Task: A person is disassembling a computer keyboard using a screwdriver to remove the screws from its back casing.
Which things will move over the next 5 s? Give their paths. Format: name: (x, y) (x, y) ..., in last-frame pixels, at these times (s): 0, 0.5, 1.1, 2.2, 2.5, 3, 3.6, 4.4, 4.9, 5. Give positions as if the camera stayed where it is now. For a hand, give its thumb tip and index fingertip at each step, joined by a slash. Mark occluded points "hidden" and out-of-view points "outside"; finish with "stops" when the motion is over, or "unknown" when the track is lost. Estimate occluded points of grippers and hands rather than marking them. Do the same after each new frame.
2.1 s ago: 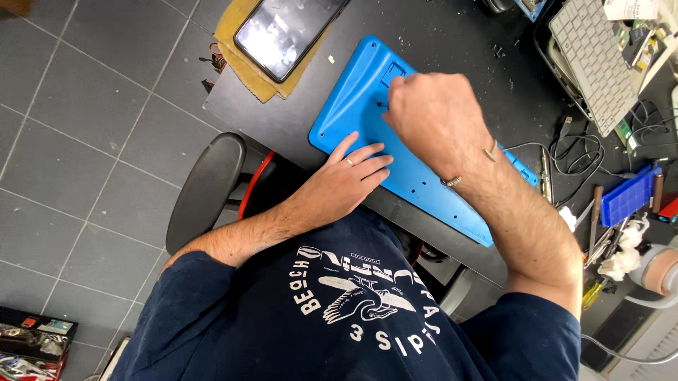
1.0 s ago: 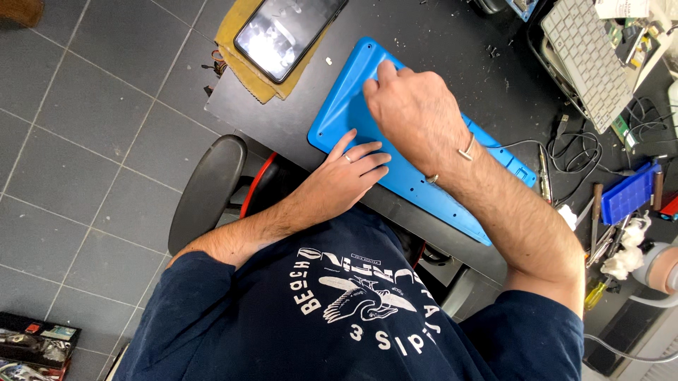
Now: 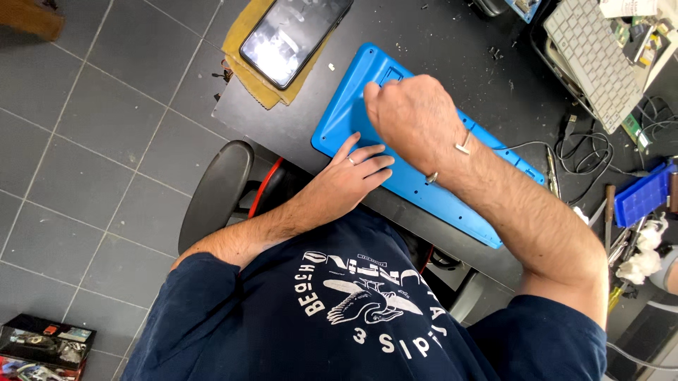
stubby red and black screwdriver: hidden hidden hidden (419, 212) (420, 208) (437, 204) (421, 201) (383, 196) (384, 192) (387, 191)
tiny dark screw: hidden hidden hidden hidden hidden hidden (399, 178) (357, 175) (371, 174) (373, 173)
left hand: (374, 177)/(386, 173) (360, 174)/(385, 173) (373, 182)/(388, 174) (412, 1)/(423, 1) (402, 1)/(405, 10) (424, 17)/(432, 24) (396, 179)/(402, 164) (354, 180)/(356, 163) (366, 176)/(370, 159) (368, 175)/(372, 155)
right hand: (388, 105)/(395, 115) (396, 103)/(391, 102) (381, 102)/(385, 109) (436, 204)/(415, 201) (433, 200)/(414, 197) (429, 204)/(426, 188) (406, 202)/(422, 188) (370, 199)/(383, 182) (372, 196)/(380, 184) (376, 195)/(383, 183)

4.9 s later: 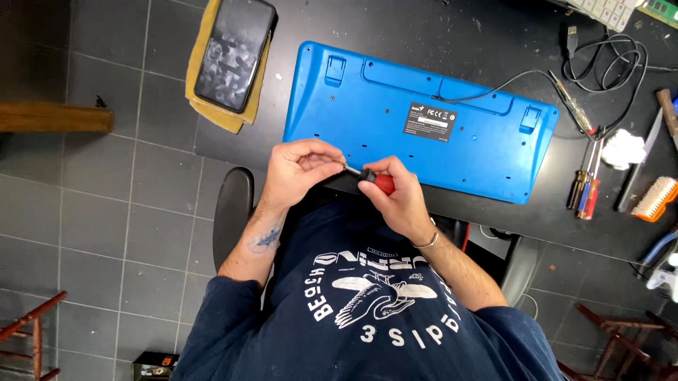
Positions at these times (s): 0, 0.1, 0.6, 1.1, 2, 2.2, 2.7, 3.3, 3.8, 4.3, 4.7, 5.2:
stubby red and black screwdriver: (374, 179) (376, 178) (374, 155) (345, 84) (312, 41) (310, 42) (310, 45) (318, 38) hidden hidden hidden hidden
tiny dark screw: (345, 166) (347, 164) (336, 148) (322, 113) (295, 45) (295, 45) (297, 47) hidden hidden hidden hidden hidden
left hand: (342, 169)/(339, 152) (343, 168)/(340, 148) (324, 155)/(302, 111) (364, 145)/(328, 81) (368, 124)/(329, 57) (367, 123)/(325, 55) (368, 123)/(324, 55) (360, 124)/(309, 60) (361, 153)/(364, 123) (363, 155)/(364, 130) stops
right hand: (363, 186)/(368, 172) (365, 184)/(370, 170) (363, 158)/(366, 140) (353, 86)/(338, 74) (334, 35)/(308, 34) (333, 36)/(308, 36) (335, 41)/(306, 37) (324, 46)/(335, 34) (321, 37)/(324, 17) (320, 23)/(325, 20) (323, 26)/(332, 29) (319, 41)/(341, 35)

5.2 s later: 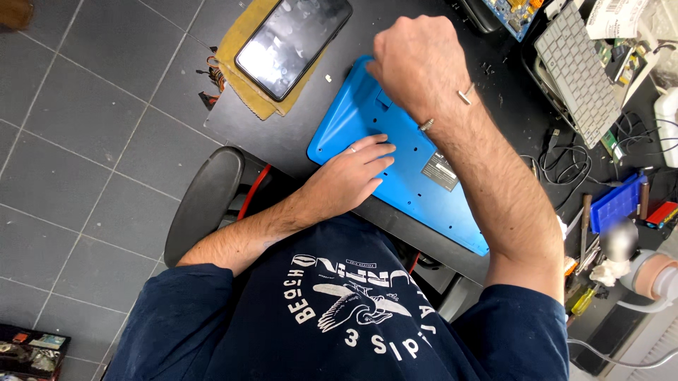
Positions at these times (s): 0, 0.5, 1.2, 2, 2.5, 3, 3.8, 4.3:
stubby red and black screwdriver: hidden hidden hidden hidden (426, 160) (444, 208) (439, 216) (436, 213)
left hand: (379, 180)/(391, 162) (382, 173)/(394, 158) (394, 186)/(409, 148) (394, 183)/(404, 149) (399, 183)/(402, 148) (408, 30)/(422, 28) (416, 0)/outside outside
right hand: (374, 60)/(400, 66) (398, 46)/(389, 58) (392, 60)/(387, 58) (379, 37)/(381, 41) (419, 154)/(420, 146) (443, 201)/(438, 201) (436, 210)/(434, 209) (433, 208)/(431, 207)

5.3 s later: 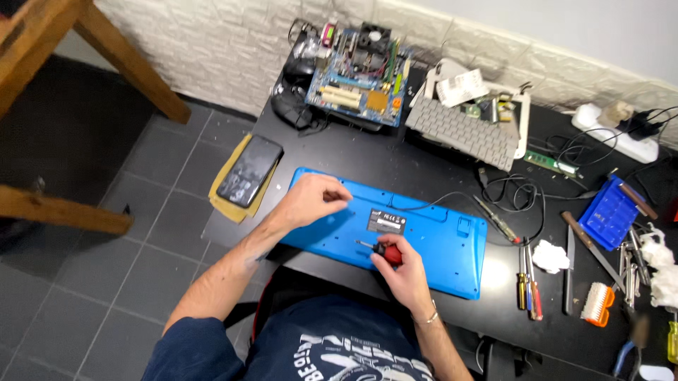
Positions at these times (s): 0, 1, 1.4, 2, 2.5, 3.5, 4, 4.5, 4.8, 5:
stubby red and black screwdriver: (386, 251) (339, 263) (337, 270) (328, 271) (315, 241) (287, 232) stops
tiny dark screw: hidden (312, 253) (305, 259) (297, 259) (286, 234) (272, 230) stops
left hand: (346, 201)/(352, 198) (309, 256)/(310, 244) (304, 262)/(303, 250) (296, 261)/(294, 249) (282, 239)/(269, 213) (291, 262)/(283, 232) (283, 253)/(276, 228) (275, 239)/(262, 215) (279, 235)/(263, 212) (282, 235)/(265, 211)
right hand: (373, 255)/(378, 242) (330, 265)/(334, 252) (326, 272)/(330, 258) (318, 275)/(318, 264) (307, 247)/(313, 232) (294, 236)/(286, 226) (289, 235)/(282, 226) stops

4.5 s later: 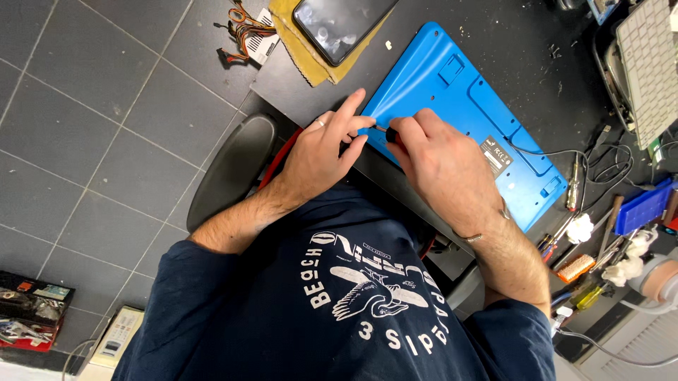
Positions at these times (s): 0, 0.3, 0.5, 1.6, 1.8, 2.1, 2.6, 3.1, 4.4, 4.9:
stubby red and black screwdriver: (391, 134) (390, 135) (389, 134) hidden hidden hidden hidden hidden hidden (448, 152)
left hand: (362, 134)/(366, 96) (367, 130)/(369, 92) (370, 129)/(371, 91) (367, 127)/(370, 99) (371, 131)/(371, 98) (371, 134)/(368, 96) (363, 133)/(360, 97) (364, 135)/(367, 95) (375, 140)/(368, 113) (404, 99)/(423, 82)
right hand: (396, 146)/(396, 130) (392, 146)/(397, 134) (392, 145)/(396, 131) (385, 131)/(393, 127) (396, 128)/(400, 132) (396, 129)/(396, 127) (386, 125)/(385, 120) (391, 129)/(394, 130) (375, 116)/(381, 112) (435, 144)/(443, 150)

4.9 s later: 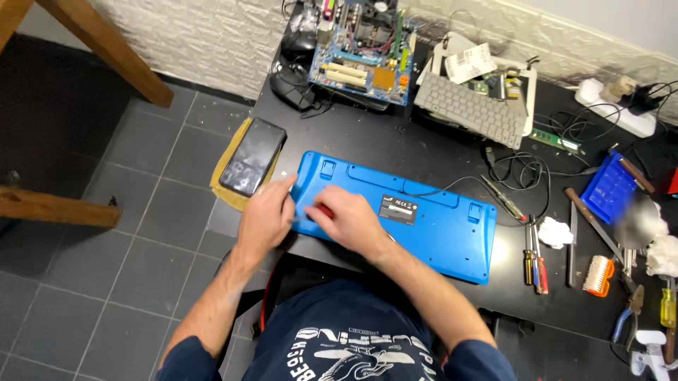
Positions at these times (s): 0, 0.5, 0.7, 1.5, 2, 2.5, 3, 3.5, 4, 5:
stubby red and black screwdriver: (321, 211) (403, 249) (406, 251) (402, 251) (404, 249) (405, 248) (404, 248) (405, 250) (412, 223) (361, 126)
left hand: (292, 195)/(300, 182) (348, 121)/(350, 111) (351, 116)/(351, 113) (354, 114)/(358, 113) (357, 118)/(363, 109) (365, 118)/(365, 112) (373, 117)/(368, 115) (375, 112)/(370, 119) (360, 120)/(363, 112) (352, 88)/(386, 61)
right hand: (307, 210)/(318, 211) (397, 240)/(399, 246) (401, 241)/(402, 249) (396, 244)/(401, 247) (398, 240)/(401, 244) (397, 240)/(403, 245) (399, 239)/(403, 245) (396, 241)/(402, 246) (416, 227)/(414, 220) (356, 137)/(364, 131)

